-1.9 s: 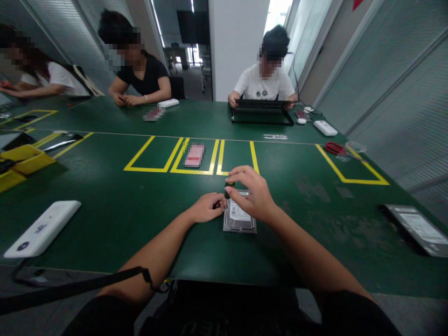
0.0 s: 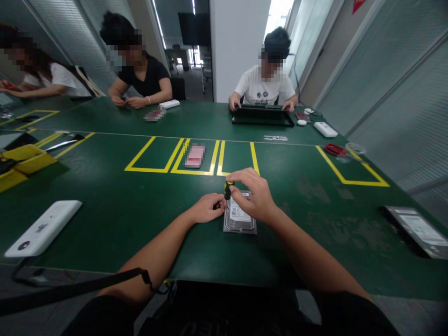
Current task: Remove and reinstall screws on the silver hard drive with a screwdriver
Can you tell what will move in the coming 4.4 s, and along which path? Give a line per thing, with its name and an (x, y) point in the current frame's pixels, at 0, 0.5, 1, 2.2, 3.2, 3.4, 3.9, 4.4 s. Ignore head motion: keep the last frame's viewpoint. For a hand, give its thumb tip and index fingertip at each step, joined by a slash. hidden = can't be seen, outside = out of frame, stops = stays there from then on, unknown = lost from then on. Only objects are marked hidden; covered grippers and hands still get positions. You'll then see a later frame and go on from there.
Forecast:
black and yellow screwdriver: (228, 192) (228, 192) (229, 192) (229, 193) (228, 194) (228, 194) (230, 191) (268, 178)
right hand: (232, 188)/(227, 185) (232, 188)/(227, 184) (231, 189)/(227, 184) (229, 188)/(228, 185) (230, 188)/(226, 184) (229, 188)/(227, 186) (227, 195)/(223, 186) (266, 182)/(261, 171)

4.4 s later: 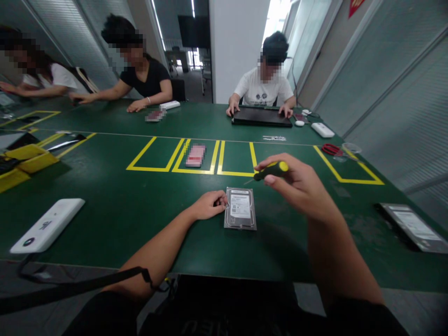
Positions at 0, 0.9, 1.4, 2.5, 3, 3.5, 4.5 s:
black and yellow screwdriver: (267, 173) (278, 198) (269, 200) stops
left hand: (225, 207)/(226, 205) (255, 241)/(254, 205) (254, 233)/(253, 203) stops
right hand: (265, 177)/(260, 167) (282, 207)/(272, 202) (275, 212)/(263, 205) (372, 208)/(371, 210) (378, 220)/(377, 222) (389, 229)/(380, 224) (396, 229)/(384, 224)

